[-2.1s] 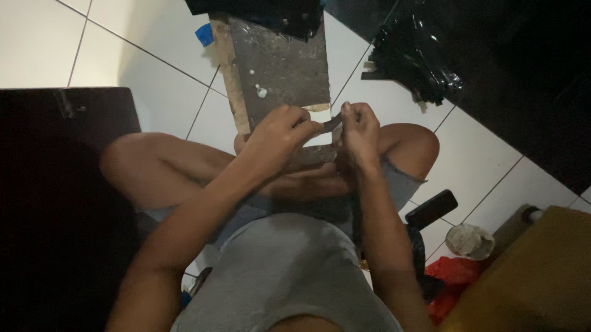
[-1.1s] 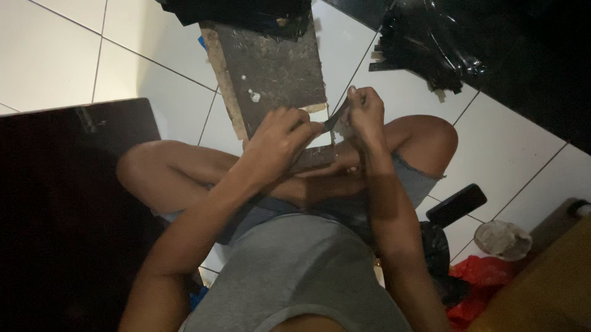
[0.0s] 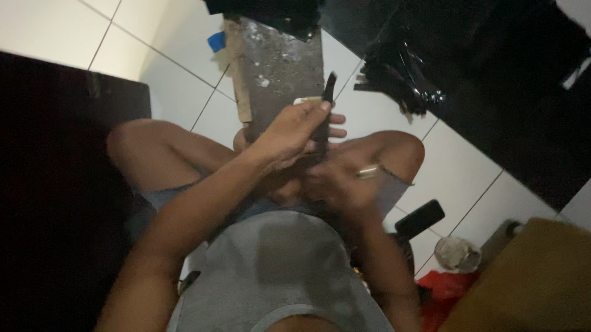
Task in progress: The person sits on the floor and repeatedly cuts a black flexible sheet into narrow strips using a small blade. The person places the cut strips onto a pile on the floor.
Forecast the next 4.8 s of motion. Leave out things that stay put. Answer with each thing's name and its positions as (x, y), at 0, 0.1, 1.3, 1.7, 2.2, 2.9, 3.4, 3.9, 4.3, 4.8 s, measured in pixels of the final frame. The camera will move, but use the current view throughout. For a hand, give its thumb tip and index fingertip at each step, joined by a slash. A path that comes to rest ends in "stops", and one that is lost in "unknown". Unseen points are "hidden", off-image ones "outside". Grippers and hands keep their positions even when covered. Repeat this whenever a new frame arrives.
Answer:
narrow black flexible strip: (324, 120) (310, 106) (281, 114) (281, 113) (291, 124) (321, 119) (322, 121) stops
left hand: (320, 110)/(328, 102) (310, 106)/(316, 95) (313, 127)/(318, 118) (314, 129)/(316, 119) (320, 126)/(324, 114) (306, 128)/(315, 120) (310, 127)/(315, 120) (313, 128)/(318, 119) stops
right hand: (320, 170)/(327, 161) (291, 187)/(298, 171) (337, 124)/(330, 115) (340, 127)/(331, 115) (336, 106)/(333, 114) (335, 106)/(333, 116) (339, 105)/(337, 115) (338, 101)/(338, 111) (337, 97)/(338, 107) (338, 92)/(340, 102)

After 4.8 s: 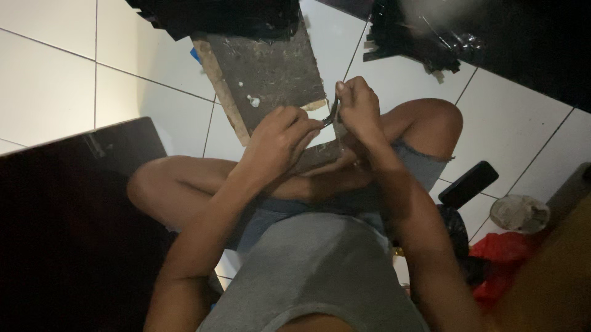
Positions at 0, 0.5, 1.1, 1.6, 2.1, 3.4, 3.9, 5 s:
narrow black flexible strip: (330, 120) (331, 118) (332, 116) (334, 109) (394, 74) hidden hidden hidden
narrow black flexible strip: hidden hidden hidden hidden hidden hidden (290, 47) (302, 111)
left hand: (316, 133)/(319, 125) (318, 133)/(320, 125) (320, 134)/(322, 126) (325, 134)/(328, 126) (320, 140)/(336, 123) (261, 12)/outside (281, 45)/(284, 27) (337, 111)/(337, 96)
right hand: (339, 83)/(344, 91) (340, 79)/(346, 87) (338, 76)/(344, 84) (338, 74)/(344, 83) (452, 35)/(443, 45) (422, 102)/(415, 101) (415, 97)/(410, 95) (351, 101)/(345, 90)

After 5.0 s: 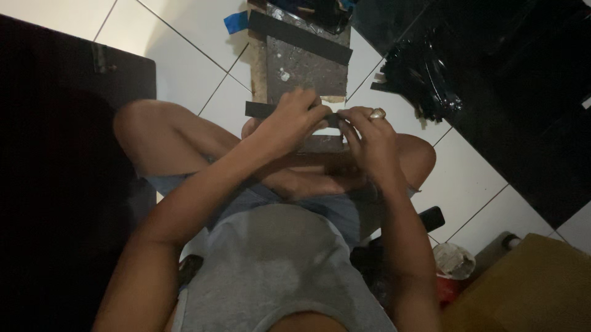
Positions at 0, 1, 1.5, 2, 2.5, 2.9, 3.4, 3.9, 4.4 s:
narrow black flexible strip: (294, 115) (297, 118) (297, 124) (333, 123) (334, 124) (336, 124) (339, 122) (343, 117) (384, 126)
left hand: (324, 128)/(329, 114) (319, 130)/(331, 122) (327, 128)/(333, 118) (320, 130)/(326, 122) (324, 129)/(329, 121) (324, 129)/(329, 121) (327, 130)/(334, 123) (322, 144)/(339, 122) (331, 131)/(338, 121)
right hand: (342, 123)/(341, 112) (357, 135)/(349, 126) (343, 111)/(339, 118) (349, 110)/(343, 117) (353, 107)/(348, 113) (358, 100)/(352, 108) (360, 97)/(354, 106) (360, 96)/(355, 104) (438, 130)/(438, 133)

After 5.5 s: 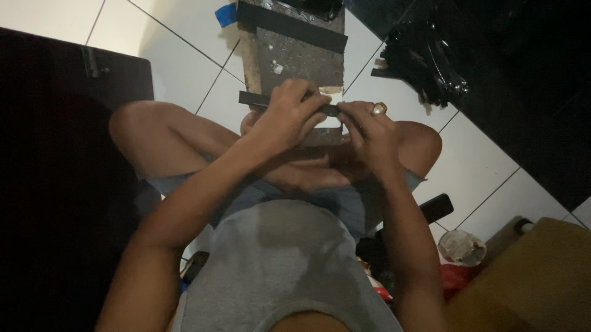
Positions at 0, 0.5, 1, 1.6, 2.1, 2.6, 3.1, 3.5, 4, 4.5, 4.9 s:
narrow black flexible strip: (290, 104) (288, 106) (298, 116) (338, 112) (339, 113) (339, 113) (339, 114) (341, 112) (344, 112) (345, 110) (347, 106)
left hand: (322, 118)/(327, 100) (321, 123)/(326, 114) (331, 121)/(333, 111) (329, 123)/(333, 114) (331, 122)/(335, 115) (331, 121)/(336, 112) (333, 122)/(338, 114) (335, 119)/(339, 111) (339, 121)/(344, 113) (335, 122)/(342, 115) (340, 122)/(347, 114)
right hand: (341, 116)/(340, 103) (348, 120)/(339, 111) (352, 105)/(349, 104) (355, 99)/(351, 107) (355, 96)/(353, 107) (357, 94)/(354, 103) (355, 90)/(353, 98) (353, 84)/(354, 93) (355, 80)/(355, 90) (354, 76)/(357, 87) (356, 75)/(357, 85)

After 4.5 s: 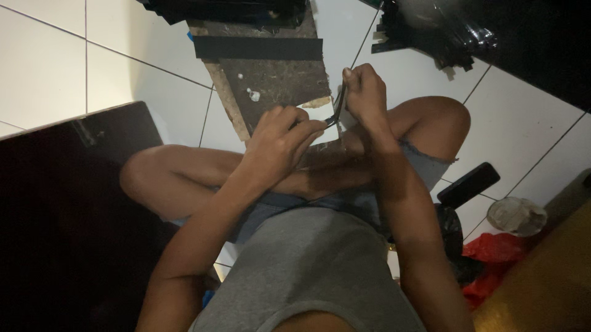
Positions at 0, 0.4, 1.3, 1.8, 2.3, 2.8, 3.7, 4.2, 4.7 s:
narrow black flexible strip: (337, 113) (339, 107) (370, 88) hidden hidden hidden hidden hidden hidden
narrow black flexible strip: (259, 48) (259, 48) (259, 48) (259, 48) (269, 63) (298, 111) (296, 125) (296, 126) (334, 114)
left hand: (318, 136)/(322, 128) (321, 135)/(326, 126) (326, 139)/(340, 122) (321, 153)/(327, 128) (282, 75)/(286, 44) (308, 123)/(319, 102) (318, 128)/(322, 119) (316, 131)/(323, 122) (321, 129)/(327, 118)
right hand: (346, 70)/(353, 79) (348, 68)/(354, 76) (413, 59)/(413, 62) (512, 20)/(521, 13) (483, 65)/(485, 60) (395, 109)/(395, 101) (339, 122)/(332, 114) (361, 115)/(346, 102) (347, 94)/(348, 103)

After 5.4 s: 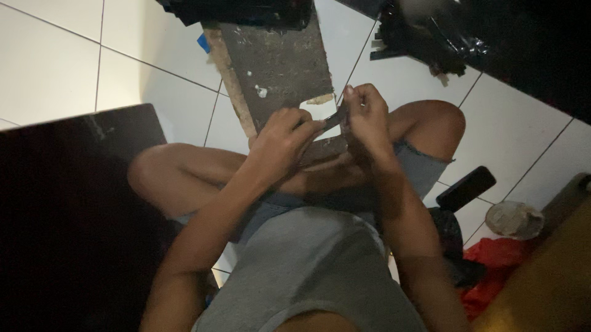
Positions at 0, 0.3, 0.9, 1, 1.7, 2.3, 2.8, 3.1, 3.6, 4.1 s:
narrow black flexible strip: (331, 123) (333, 122) (337, 118) (338, 117) (337, 111) (388, 99) (276, 134) stops
right hand: (348, 87)/(349, 97) (350, 81)/(353, 91) (348, 77)/(352, 88) (348, 75)/(352, 86) (348, 74)/(352, 82) (453, 80)/(453, 85) (343, 136)/(344, 127) (328, 132)/(326, 115) (332, 129)/(327, 121) (345, 131)/(327, 124)

